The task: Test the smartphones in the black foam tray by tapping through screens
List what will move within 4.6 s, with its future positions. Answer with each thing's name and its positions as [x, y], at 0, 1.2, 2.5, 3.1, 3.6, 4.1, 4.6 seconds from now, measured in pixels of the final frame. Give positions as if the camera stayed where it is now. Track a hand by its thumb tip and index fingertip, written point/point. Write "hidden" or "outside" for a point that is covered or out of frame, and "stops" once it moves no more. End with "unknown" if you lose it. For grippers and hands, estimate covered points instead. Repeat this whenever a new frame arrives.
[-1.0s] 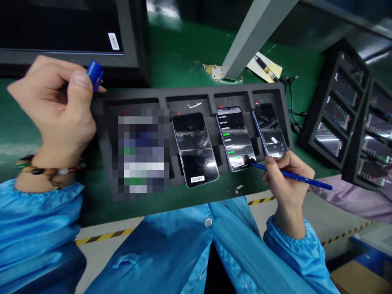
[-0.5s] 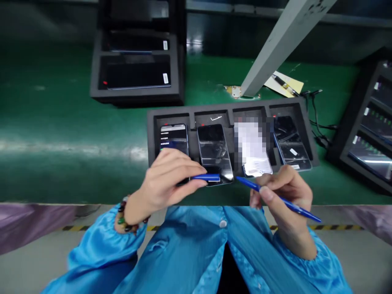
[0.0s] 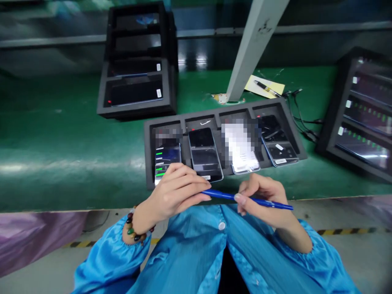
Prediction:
blue stylus pen: [257, 202] [307, 140] stops
blue pen cap: [211, 194] [307, 126] stops
left hand: [208, 196]/[210, 187] [143, 147]/[148, 141] [128, 108]/[136, 114] [126, 112]/[135, 115] stops
right hand: [236, 198]/[251, 203] [264, 176]/[252, 167] [263, 170]/[250, 164] [261, 156]/[248, 149] [260, 154]/[247, 147] [262, 158]/[248, 152] [258, 156]/[244, 148]

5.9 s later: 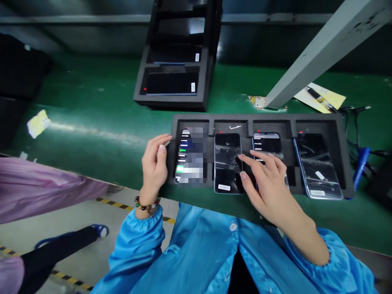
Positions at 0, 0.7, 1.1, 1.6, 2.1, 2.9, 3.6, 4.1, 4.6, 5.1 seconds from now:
left hand: [164, 148]/[173, 140] [164, 152]/[170, 141] [168, 152]/[172, 141] [166, 159]/[171, 150] [172, 165]/[179, 158] [177, 179]/[185, 173] [177, 175]/[183, 168] [176, 183]/[183, 175] [168, 161]/[175, 152] [169, 159]/[176, 151]
right hand: [244, 175]/[238, 159] [247, 175]/[240, 158] [240, 176]/[239, 157] [247, 169]/[238, 152] [290, 170]/[276, 159] [292, 183]/[277, 176] [292, 174]/[279, 160] [285, 167]/[273, 154] [243, 165]/[229, 154] [243, 164]/[230, 154]

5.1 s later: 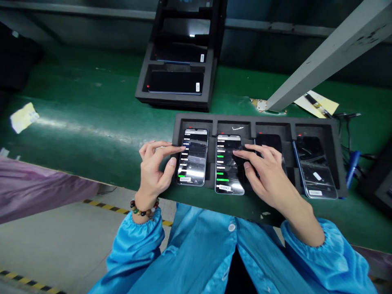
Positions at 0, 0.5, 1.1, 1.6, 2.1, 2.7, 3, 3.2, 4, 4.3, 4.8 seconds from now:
short black adapter cable: hidden hidden hidden hidden [364, 151] [366, 179] [366, 195] [368, 214] [277, 198] [299, 212] [299, 212]
left hand: [174, 158]/[181, 150] [172, 154]/[179, 148] [172, 152]/[180, 146] [173, 158]/[185, 148] [174, 156]/[183, 147] [167, 155]/[179, 145] [181, 139]/[193, 129] [265, 161]/[267, 151] [286, 132]/[268, 140] [293, 132]/[270, 140] [254, 110]/[240, 119]
right hand: [248, 164]/[234, 154] [247, 176]/[233, 167] [245, 165]/[234, 152] [301, 166]/[287, 150] outside/[391, 154] outside unknown

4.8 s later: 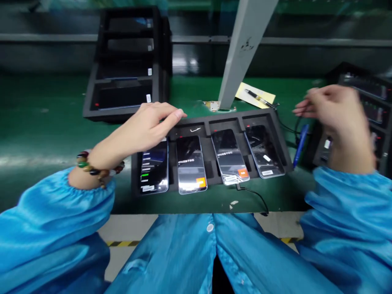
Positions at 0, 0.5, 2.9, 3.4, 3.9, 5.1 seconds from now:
short black adapter cable: hidden [245, 236] [215, 205] stops
short black adapter cable: hidden hidden [289, 113] [249, 158] [167, 250] [164, 211]
left hand: [184, 113]/[186, 122] [193, 131]/[191, 136] [143, 143]/[143, 126] [139, 137]/[144, 131] [151, 141]/[156, 142] [140, 141]/[153, 139]

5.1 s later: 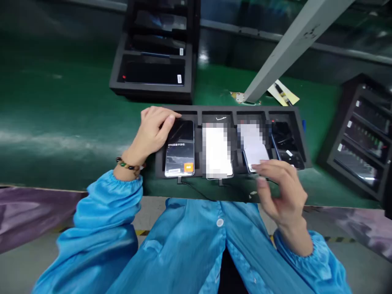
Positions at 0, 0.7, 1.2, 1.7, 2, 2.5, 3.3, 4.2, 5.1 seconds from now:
left hand: [175, 118]/[182, 120] [207, 183]/[225, 173] [212, 186]/[231, 173] [223, 173]/[234, 158] [201, 166]/[211, 147] [153, 163]/[153, 161] [219, 196]/[222, 184] [178, 180]/[179, 165] [181, 170]/[182, 150]
right hand: [254, 184]/[250, 176] [272, 181]/[268, 172] [276, 165]/[270, 154] [277, 161]/[271, 151] [279, 165]/[274, 153] [280, 176]/[283, 176] [257, 180]/[262, 177] stops

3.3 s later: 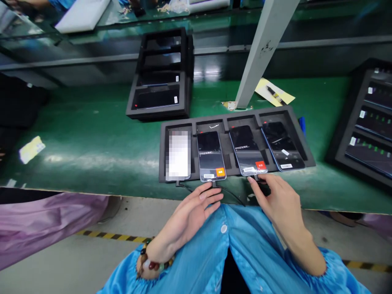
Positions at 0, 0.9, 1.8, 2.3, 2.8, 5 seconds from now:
short black adapter cable: [262, 185] [261, 182] [262, 184] [262, 184] [341, 172] [323, 136]
yellow paper with black pen: [274, 94] [274, 94] [274, 94] [274, 94] [274, 94] [326, 77]
left hand: [206, 195]/[214, 185] [175, 183]/[176, 170] [176, 174]/[177, 157] [202, 198]/[208, 184] [215, 181]/[223, 182] unknown
right hand: [251, 182]/[258, 178] [250, 184]/[259, 179] [251, 184]/[257, 179] [250, 179]/[253, 183] [347, 122]/[325, 141] [312, 81]/[309, 79]

